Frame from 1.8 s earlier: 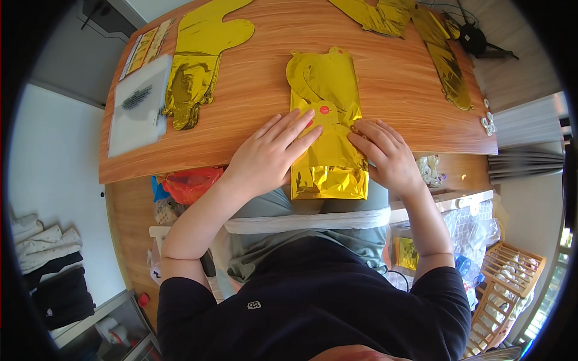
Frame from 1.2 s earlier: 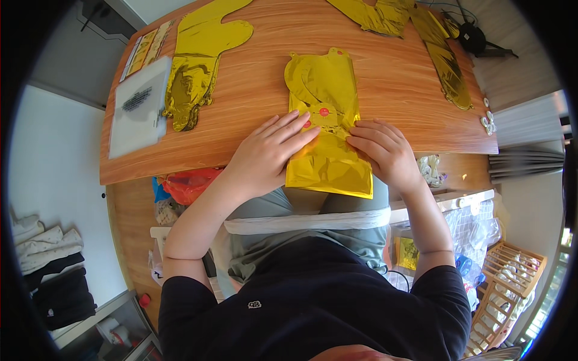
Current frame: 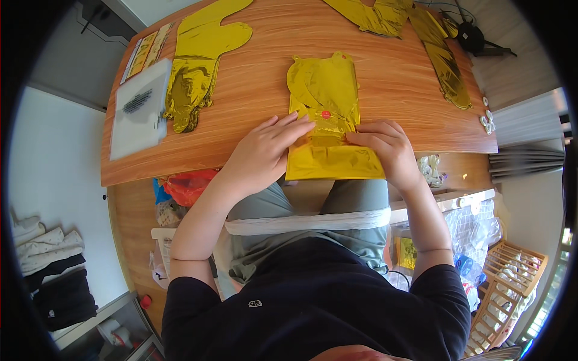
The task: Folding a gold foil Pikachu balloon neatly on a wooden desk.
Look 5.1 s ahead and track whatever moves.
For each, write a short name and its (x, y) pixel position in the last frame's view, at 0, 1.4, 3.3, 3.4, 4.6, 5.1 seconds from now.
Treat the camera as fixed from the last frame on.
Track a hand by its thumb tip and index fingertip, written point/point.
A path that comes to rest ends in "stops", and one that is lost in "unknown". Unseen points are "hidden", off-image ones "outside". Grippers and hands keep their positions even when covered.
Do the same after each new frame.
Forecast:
gold foil Pikachu balloon: (327, 122) (326, 94) (320, 96) (320, 96) (314, 96) (313, 97)
left hand: (296, 151)/(311, 125) (297, 118)/(284, 83) (340, 170)/(339, 122) (340, 171)/(338, 123) (288, 158)/(296, 139) (290, 166)/(296, 148)
right hand: (361, 153)/(353, 138) (356, 121)/(377, 77) (363, 126)/(374, 102) (363, 126)/(374, 103) (308, 117)/(294, 84) (308, 126)/(295, 87)

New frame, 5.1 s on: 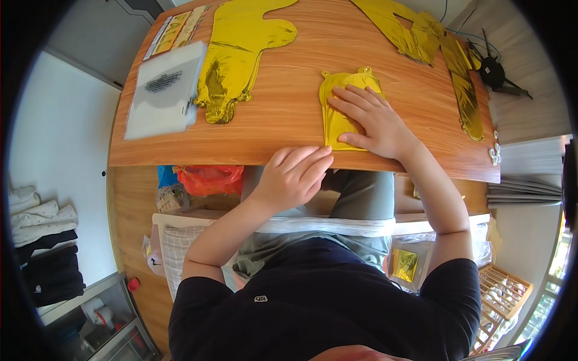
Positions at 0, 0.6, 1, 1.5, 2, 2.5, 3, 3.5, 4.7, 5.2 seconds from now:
left hand: (320, 173)/(330, 157) (329, 125)/(331, 102) (331, 147)/(330, 97) (329, 153)/(324, 84) (375, 129)/(367, 91) (372, 133)/(363, 92) (374, 135)/(364, 92) (376, 140)/(365, 93) (375, 140)/(365, 90) (375, 145)/(363, 90)
right hand: (341, 137)/(333, 97) (338, 159)/(333, 104) (338, 159)/(339, 93) (342, 152)/(348, 79) (397, 103)/(391, 94) (395, 109)/(385, 100) (386, 117)/(382, 99) (381, 125)/(379, 98) (385, 152)/(399, 136) (378, 145)/(393, 99)

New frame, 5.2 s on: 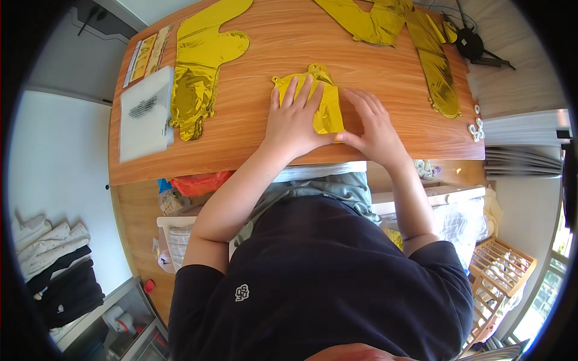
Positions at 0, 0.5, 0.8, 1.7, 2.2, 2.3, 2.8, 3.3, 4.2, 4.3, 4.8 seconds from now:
gold foil Pikachu balloon: (309, 106) (308, 104) (309, 104) (310, 149) (308, 138) (313, 133) (320, 133) stops
left hand: (337, 137)/(320, 86) (327, 131)/(320, 86) (325, 130)/(312, 74) (289, 183)/(307, 160) (277, 126)/(266, 98) (273, 110)/(254, 77) (313, 120)/(324, 91) (313, 122)/(324, 88) (312, 122)/(318, 96) stops
right hand: (336, 138)/(347, 91) (305, 134)/(322, 89) (309, 132)/(323, 88) (354, 184)/(349, 113) (334, 135)/(339, 97) (334, 129)/(342, 90) (339, 108)/(344, 81) (329, 103)/(328, 79) (343, 120)/(333, 111) (344, 119)/(333, 111) (339, 111)/(327, 103)

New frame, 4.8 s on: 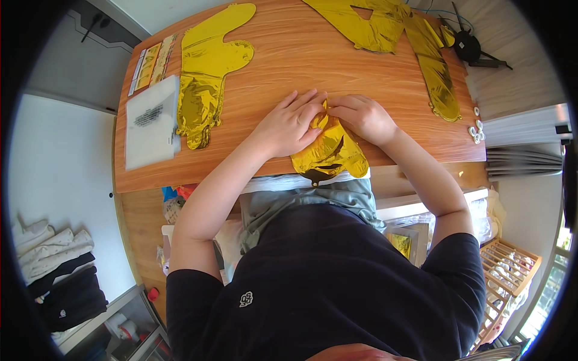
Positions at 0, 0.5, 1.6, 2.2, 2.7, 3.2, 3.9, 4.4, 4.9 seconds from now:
left hand: (316, 128)/(321, 104) (318, 129)/(320, 109) (320, 119)/(320, 87) (322, 122)/(319, 91) (324, 122)/(321, 90) (324, 122)/(326, 91) (322, 123)/(327, 97) (316, 117)/(321, 89) (321, 126)/(332, 103)
right hand: (342, 118)/(331, 111) (339, 111)/(332, 105) (343, 120)/(332, 110) (332, 98)/(333, 90) (327, 99)/(336, 86) (332, 101)/(338, 87) (347, 122)/(340, 115) stops

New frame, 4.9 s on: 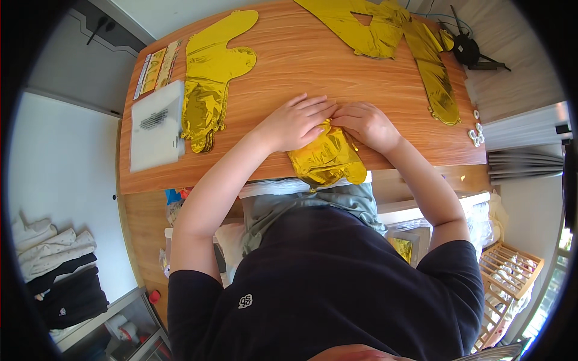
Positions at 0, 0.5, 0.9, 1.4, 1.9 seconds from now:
left hand: (321, 130)/(333, 108) (322, 134)/(337, 109) (325, 140)/(337, 109) (326, 152)/(337, 108) (321, 162)/(336, 108)
right hand: (345, 126)/(336, 121) (354, 141)/(340, 131) (351, 144)/(340, 134) (355, 149)/(343, 141) (355, 148)/(346, 143)

